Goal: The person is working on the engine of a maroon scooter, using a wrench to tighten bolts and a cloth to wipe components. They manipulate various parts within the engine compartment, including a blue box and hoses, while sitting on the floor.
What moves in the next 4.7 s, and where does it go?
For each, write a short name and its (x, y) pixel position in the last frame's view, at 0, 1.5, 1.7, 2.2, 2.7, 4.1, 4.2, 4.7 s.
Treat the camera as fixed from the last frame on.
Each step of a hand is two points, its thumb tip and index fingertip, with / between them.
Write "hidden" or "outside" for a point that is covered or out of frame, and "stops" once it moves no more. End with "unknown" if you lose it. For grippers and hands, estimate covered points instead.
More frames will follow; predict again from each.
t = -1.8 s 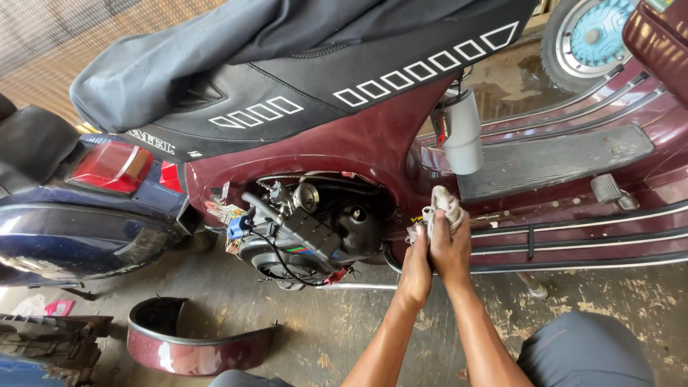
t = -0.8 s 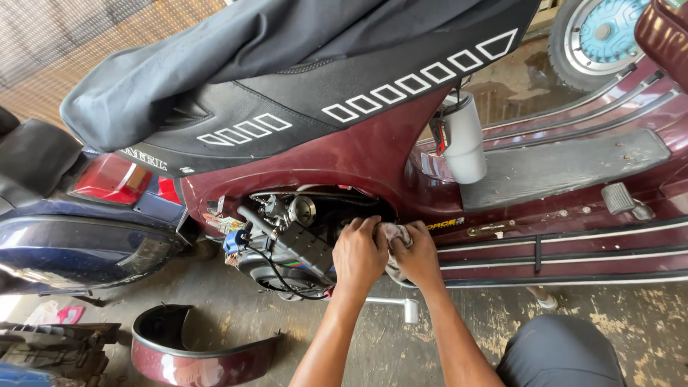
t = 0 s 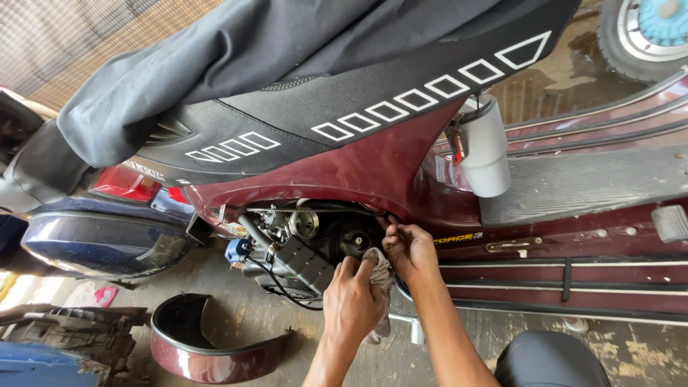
dirty grey cloth rag: (378, 282) (377, 282) (376, 283) (359, 277) (354, 275) (367, 290) stops
left hand: (369, 287)/(372, 257) (363, 287)/(363, 253) (360, 290)/(361, 256) (350, 292)/(350, 259) (344, 290)/(344, 258) (351, 288)/(354, 260) stops
right hand: (401, 228)/(395, 218) (404, 233)/(396, 224) (404, 231)/(411, 236) (392, 233)/(400, 240) (389, 234)/(398, 235) (391, 231)/(388, 228) (392, 231)/(374, 220) (394, 218)/(390, 216)

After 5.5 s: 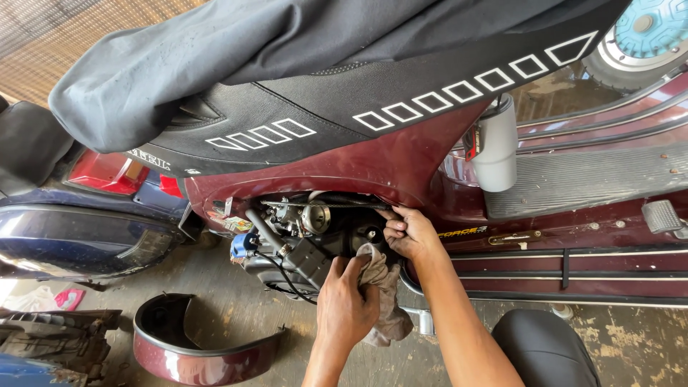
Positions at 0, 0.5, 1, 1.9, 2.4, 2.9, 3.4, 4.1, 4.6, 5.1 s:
dirty grey cloth rag: (383, 288) (385, 288) (403, 280) (448, 272) (435, 281) (447, 258) (451, 254) (450, 248) (451, 259) (451, 262)
left hand: (365, 288)/(367, 256) (367, 290)/(367, 259) (383, 281)/(374, 251) (440, 225)/(439, 239) (410, 238)/(432, 247) (435, 257)/(437, 245) (417, 244)/(396, 227) (427, 232)/(401, 212) (422, 232)/(403, 211) (427, 240)/(403, 211)
right hand: (394, 206)/(388, 203) (397, 212)/(392, 211) (424, 225)/(408, 229) (471, 250)/(443, 240) (464, 243)/(447, 230) (461, 239)/(453, 223) (468, 236)/(458, 224) (455, 244)/(456, 219) (462, 251)/(449, 231) (463, 250)/(447, 229)

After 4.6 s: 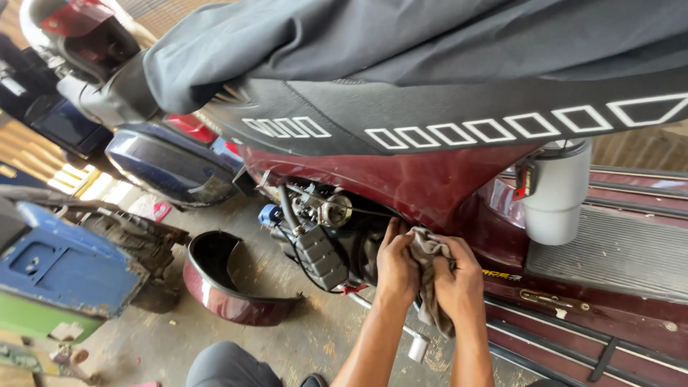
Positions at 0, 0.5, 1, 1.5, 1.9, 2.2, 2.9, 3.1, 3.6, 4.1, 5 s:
dirty grey cloth rag: (429, 269) (426, 271) (414, 274) (417, 277) (431, 274) stops
left hand: (408, 238)/(402, 215) (406, 246)/(396, 215) (399, 252)/(388, 218) (403, 257)/(389, 221) (407, 256)/(393, 220) (411, 254)/(397, 215) (412, 245)/(389, 212) (410, 243)/(384, 213) (411, 241)/(389, 212) (408, 239)/(385, 211) (416, 238)/(394, 212)
right hand: (442, 263)/(433, 242) (441, 263)/(430, 239) (426, 265)/(418, 238) (426, 265)/(418, 243) (445, 263)/(440, 249) (446, 259)/(440, 248) (442, 253)/(445, 241) (440, 252)/(444, 240) (444, 250)/(448, 238) (448, 250)/(451, 236) (445, 251)/(445, 241)

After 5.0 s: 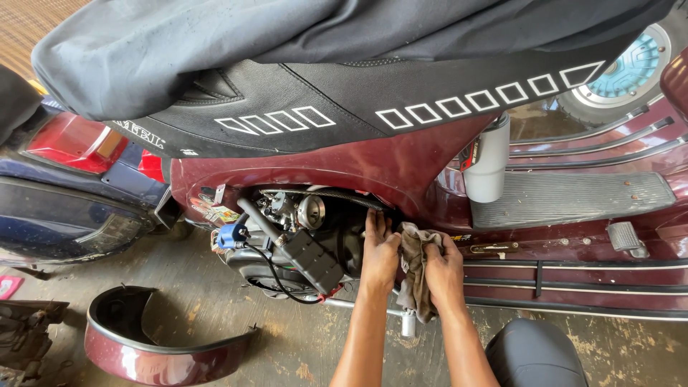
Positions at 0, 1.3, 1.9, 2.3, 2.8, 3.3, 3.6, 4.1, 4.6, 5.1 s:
dirty grey cloth rag: (415, 267) (412, 284) (412, 286) (416, 274) (440, 260) (459, 294) (471, 291) (395, 309) (403, 360) (427, 318)
left hand: (399, 234)/(366, 211) (401, 237)/(368, 214) (402, 237)/(367, 213) (407, 247)/(386, 223) (421, 256)/(453, 269) (438, 289)/(462, 313) (450, 304)/(455, 283) (404, 279)/(411, 278) (378, 315)/(425, 322) (351, 316)/(366, 318)
right hand: (428, 243)/(423, 234) (401, 248)/(397, 209) (402, 245)/(396, 208) (418, 241)/(415, 227) (430, 255)/(444, 229) (483, 249)/(466, 262) (478, 257)/(486, 243) (423, 324)/(411, 287) (425, 354)/(418, 310) (451, 306)/(447, 276)

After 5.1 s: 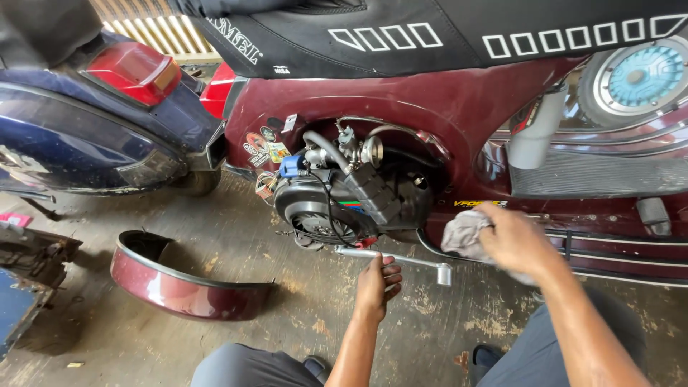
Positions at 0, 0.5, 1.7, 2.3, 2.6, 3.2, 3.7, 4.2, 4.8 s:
dirty grey cloth rag: (469, 234) (390, 324) (393, 315) (398, 322) (406, 329) (372, 341) stops
red spark plug cap on black cable: (367, 242) (367, 242) (367, 242) (375, 247) (400, 253) (383, 264) stops
left hand: (377, 256)/(392, 259) (363, 276)/(382, 281) (364, 267)/(357, 268) (366, 251)/(369, 254) (376, 251)/(382, 255) (239, 302)/(235, 281) outside outside outside/(210, 386)
right hand: (484, 234)/(478, 211) (392, 324)/(380, 290) (400, 303)/(389, 299) (406, 313)/(395, 305) (409, 318)/(398, 315) (286, 301)/(277, 294) (247, 357)/(242, 356) (263, 375)/(258, 373) (263, 353)/(258, 347)

